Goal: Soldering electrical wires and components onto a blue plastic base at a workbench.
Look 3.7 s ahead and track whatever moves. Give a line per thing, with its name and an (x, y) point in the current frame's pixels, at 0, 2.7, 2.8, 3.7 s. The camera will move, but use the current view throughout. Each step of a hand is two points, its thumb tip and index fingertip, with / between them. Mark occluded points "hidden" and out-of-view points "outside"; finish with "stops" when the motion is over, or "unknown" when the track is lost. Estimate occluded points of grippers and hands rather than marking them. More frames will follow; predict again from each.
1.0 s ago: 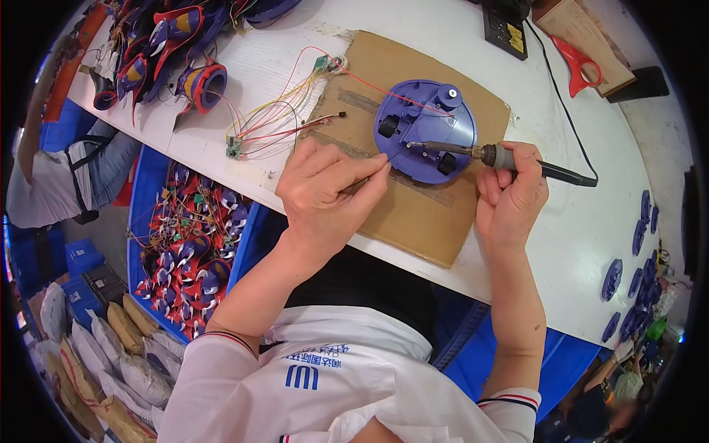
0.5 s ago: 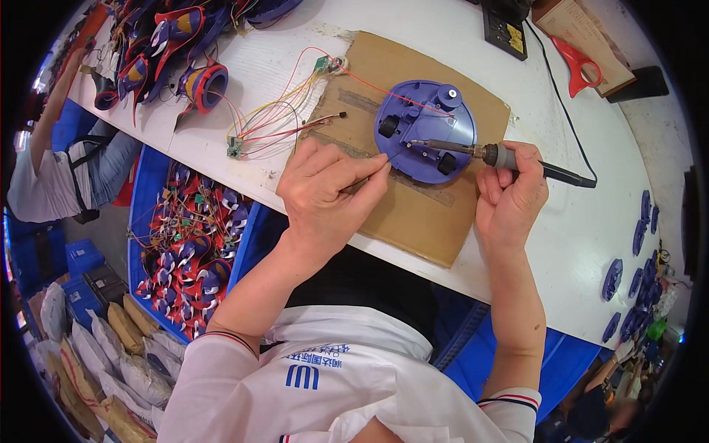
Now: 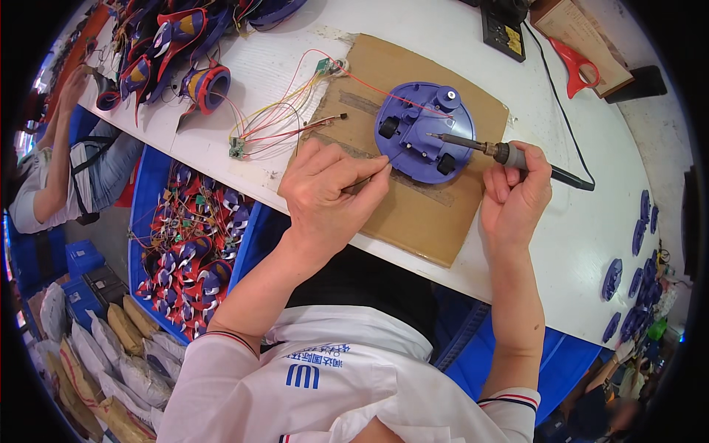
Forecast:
soldering iron: (507, 154) (534, 155) (536, 158) hidden
left hand: (374, 170)/(380, 168) (211, 4)/outside (233, 28)/outside (626, 298)/(644, 285)
right hand: (534, 149)/(514, 143) (551, 151)/(542, 154) (551, 152)/(543, 156) (387, 75)/(408, 64)

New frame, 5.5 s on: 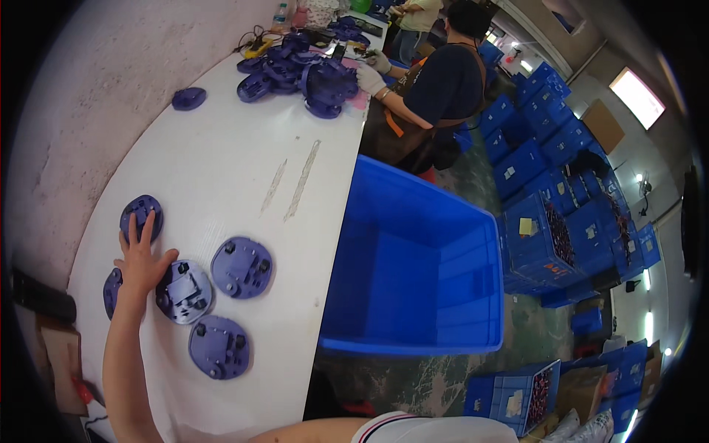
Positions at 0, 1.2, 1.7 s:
blue round plastic base: (184, 290) (184, 290) (151, 406)
blue round plastic base: (142, 218) hidden (124, 423)
left hand: (172, 283)/(153, 251) (179, 315)/(147, 290) (206, 359)/(166, 322)
right hand: outside outside (153, 440)/(145, 439)

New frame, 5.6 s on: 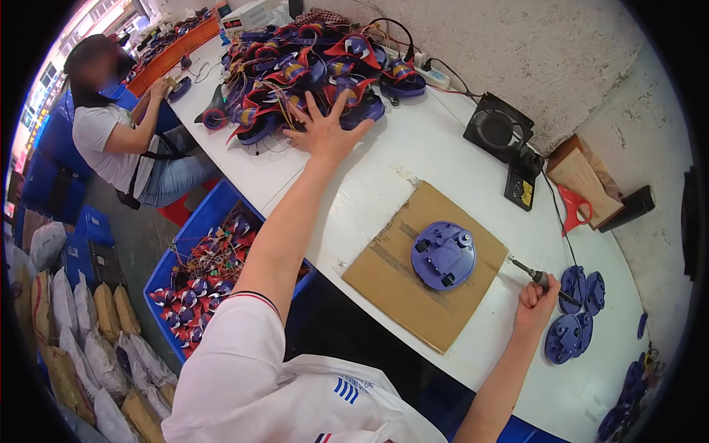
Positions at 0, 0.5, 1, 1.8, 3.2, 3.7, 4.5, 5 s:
soldering iron: (539, 278) (548, 274) (557, 273) (529, 268) (528, 270) (513, 271) (506, 270) (505, 270)
red and purple toy part with wires: hidden hidden hidden (201, 168) (275, 168) stops
left hand: (372, 125)/(345, 94) (328, 184)/(327, 168) (219, 277)/(209, 271) (188, 198)/(209, 133) (434, 244)/(439, 238) (439, 258)/(434, 258) (443, 251)/(446, 249) (440, 255)/(445, 252)
right hand: (552, 276)/(546, 277) (557, 274)/(552, 280) (564, 269)/(561, 283) (544, 265)/(536, 263) (541, 271)/(532, 264) (529, 269)/(517, 264) (522, 266)/(511, 263) (522, 266)/(510, 263)

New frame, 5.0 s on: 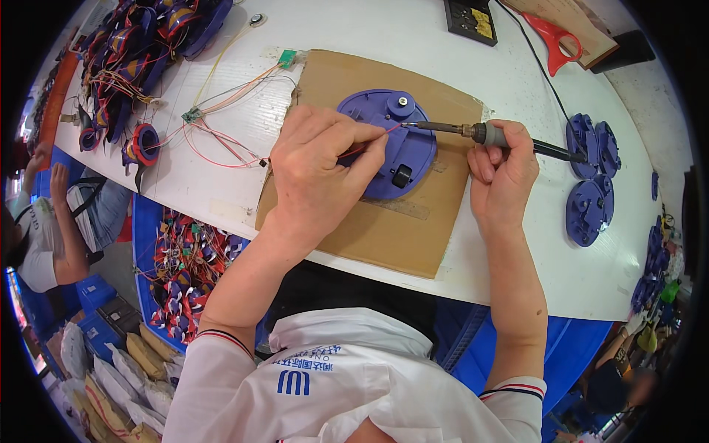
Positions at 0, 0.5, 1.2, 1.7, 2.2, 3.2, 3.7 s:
soldering iron: (487, 134) (488, 134) (494, 136) (503, 134) (509, 130) (513, 132) (520, 131)
blue round plastic base: (388, 144) (388, 144) (388, 144) (391, 140) (378, 101) (378, 101) (384, 108)
left hand: (372, 141)/(376, 136) (375, 141)/(379, 139) (375, 139)/(381, 139) (384, 163)/(388, 129) (233, 149)/(233, 136) (178, 14)/(173, 7) (377, 171)/(354, 74)
right hand: (512, 125)/(492, 123) (512, 126)/(492, 122) (515, 127)/(495, 124) (521, 128)/(506, 125) (526, 122)/(515, 126) (532, 126)/(519, 124) (536, 127)/(522, 124)

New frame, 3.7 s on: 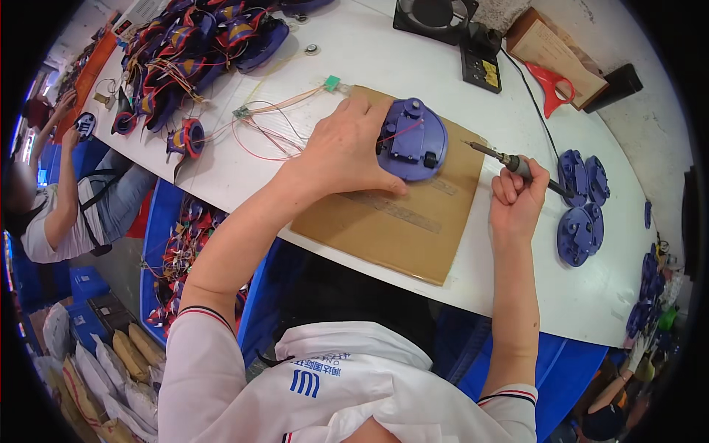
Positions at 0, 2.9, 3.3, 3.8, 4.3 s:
soldering iron: (517, 165) (473, 179) (488, 176) (504, 173) (536, 170)
blue round plastic base: (411, 141) (412, 166) (412, 166) (412, 166) (400, 135)
left hand: (402, 191)/(390, 110) (376, 194)/(376, 201) (377, 194)/(377, 202) (378, 201)/(379, 194) (392, 155)/(377, 111)
right hand: (531, 161)/(520, 158) (497, 166)/(482, 167) (510, 167)/(493, 165) (526, 165)/(508, 161) (552, 165)/(543, 173)

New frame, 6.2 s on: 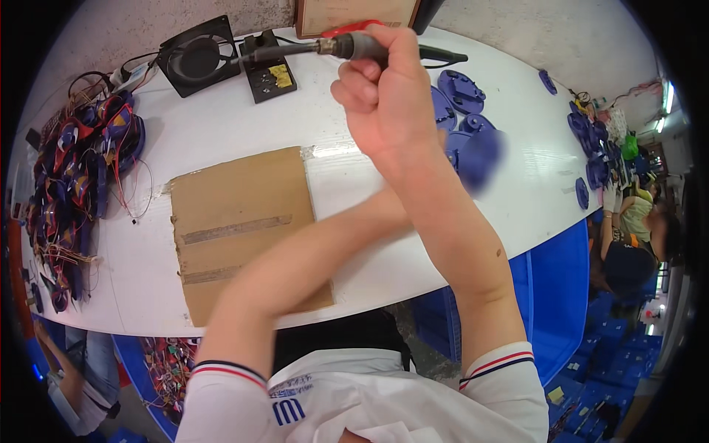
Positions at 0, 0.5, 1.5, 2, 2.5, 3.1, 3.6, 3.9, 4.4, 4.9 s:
soldering iron: (354, 47) (389, 104) (352, 149) (353, 150) (366, 143) (392, 115) (370, 139) (367, 141) stops
blue round plastic base: (479, 158) (314, 233) (229, 247) (225, 240) (238, 249) (233, 257) stops
red and purple toy part with wires: hidden hidden hidden hidden hidden (221, 396) (120, 417) hidden (114, 287) (95, 284)
left hand: (460, 192)/(448, 141) (310, 268)/(305, 188) (276, 272)/(216, 224) (228, 283)/(164, 236) (264, 270)/(218, 225) (225, 389)/(207, 388) (135, 433)/(121, 399) unknown
right hand: (382, 39)/(374, 53) (405, 88)/(398, 106) (363, 139)/(355, 143) (363, 139)/(353, 144) (373, 133)/(371, 143) (388, 134)/(391, 142) (367, 132)/(371, 144) (377, 131)/(377, 142) (378, 128)/(371, 138) (376, 131)/(367, 139)

